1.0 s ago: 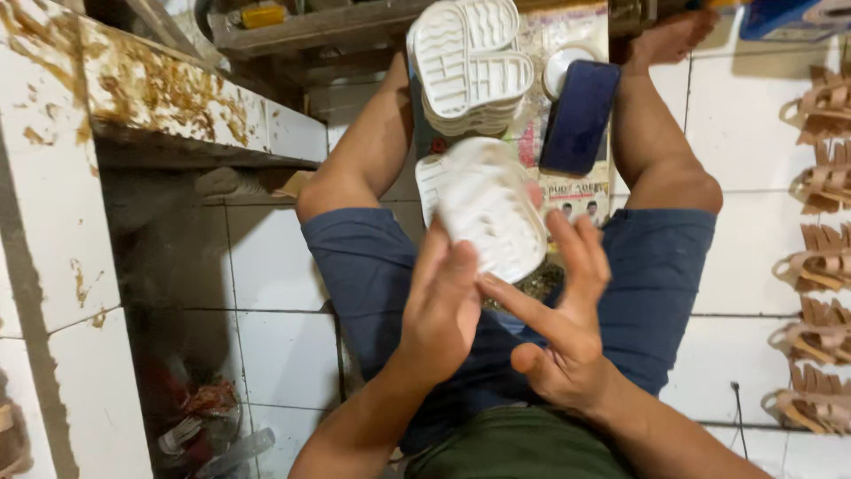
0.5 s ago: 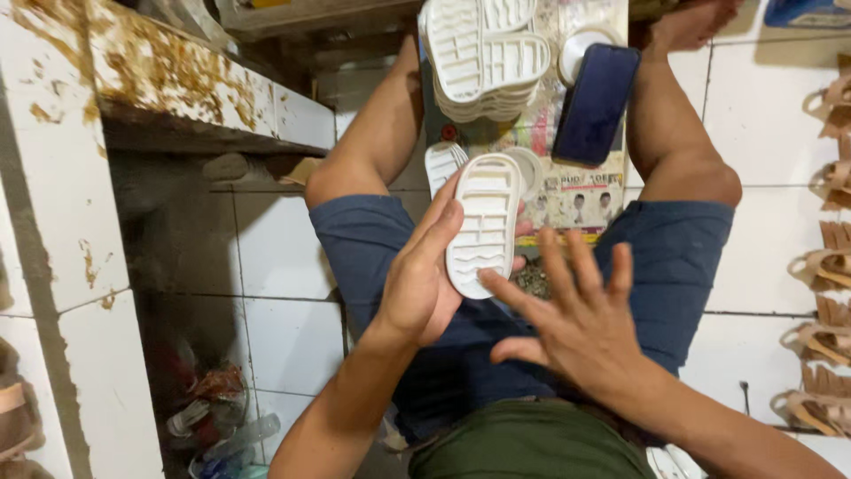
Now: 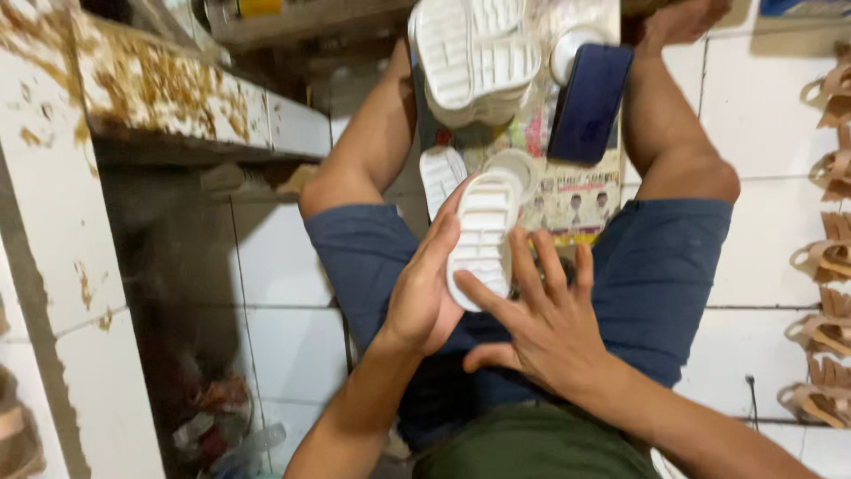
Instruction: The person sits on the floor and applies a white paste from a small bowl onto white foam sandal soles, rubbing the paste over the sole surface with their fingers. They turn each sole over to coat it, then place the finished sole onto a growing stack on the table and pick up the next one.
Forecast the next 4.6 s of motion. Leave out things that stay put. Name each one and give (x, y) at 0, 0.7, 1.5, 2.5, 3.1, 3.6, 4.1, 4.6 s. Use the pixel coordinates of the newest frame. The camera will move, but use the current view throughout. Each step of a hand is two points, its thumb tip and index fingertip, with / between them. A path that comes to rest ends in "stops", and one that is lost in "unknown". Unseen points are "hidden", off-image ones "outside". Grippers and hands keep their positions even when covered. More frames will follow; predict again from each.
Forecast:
white foam sandal sole: (484, 239) (518, 260) (519, 21) (504, 27) stops
white foam sandal sole: (440, 180) (440, 180) (444, 182) (458, 237) (512, 241) (527, 199) (376, 226) (493, 270)
left hand: (461, 223)/(486, 181) (481, 258)/(494, 206) (455, 167)/(431, 126) (466, 258)/(465, 206) (510, 270)/(509, 223) (486, 232)/(474, 183) (382, 217)/(384, 180) (498, 300)/(505, 234)
right hand: (473, 333)/(479, 240) (524, 311)/(529, 215) (498, 93)/(578, 7) (539, 253)/(545, 224) (560, 362)/(545, 267) (518, 319)/(491, 264) (507, 214)/(522, 179) (559, 370)/(531, 259)

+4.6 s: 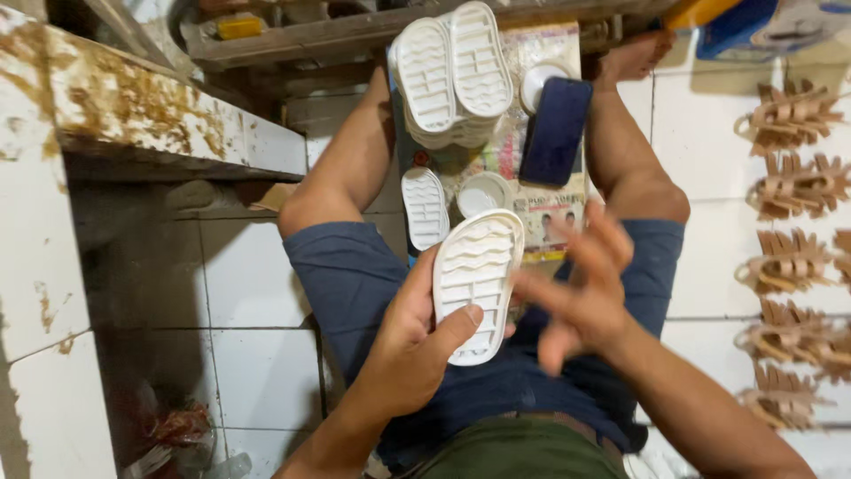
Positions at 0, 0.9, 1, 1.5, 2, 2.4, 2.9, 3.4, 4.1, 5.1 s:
white foam sandal sole: (476, 285) (473, 218) (480, 227) (449, 219) (503, 257) (471, 246) (492, 275) (492, 228) (442, 36) (442, 36)
white foam sandal sole: (425, 208) (425, 208) (425, 208) (425, 208) (425, 208) (425, 208) (425, 208) (425, 208) (425, 208) (416, 228)
left hand: (480, 314)/(485, 251) (486, 256)/(471, 190) (488, 257)/(470, 190) (461, 259)/(438, 202) (461, 253)/(481, 210) (440, 244)/(463, 204) (456, 277)/(473, 238) (441, 206)/(464, 190) (367, 74)/(351, 60) (405, 209)/(414, 188)
right hand: (540, 379)/(510, 275) (515, 370)/(507, 290) (519, 373)/(512, 290) (509, 358)/(485, 290) (468, 331)/(494, 232) (457, 375)/(463, 286) (477, 345)/(479, 256) (584, 204)/(565, 168) (509, 94)/(534, 43) (498, 231)/(517, 226)

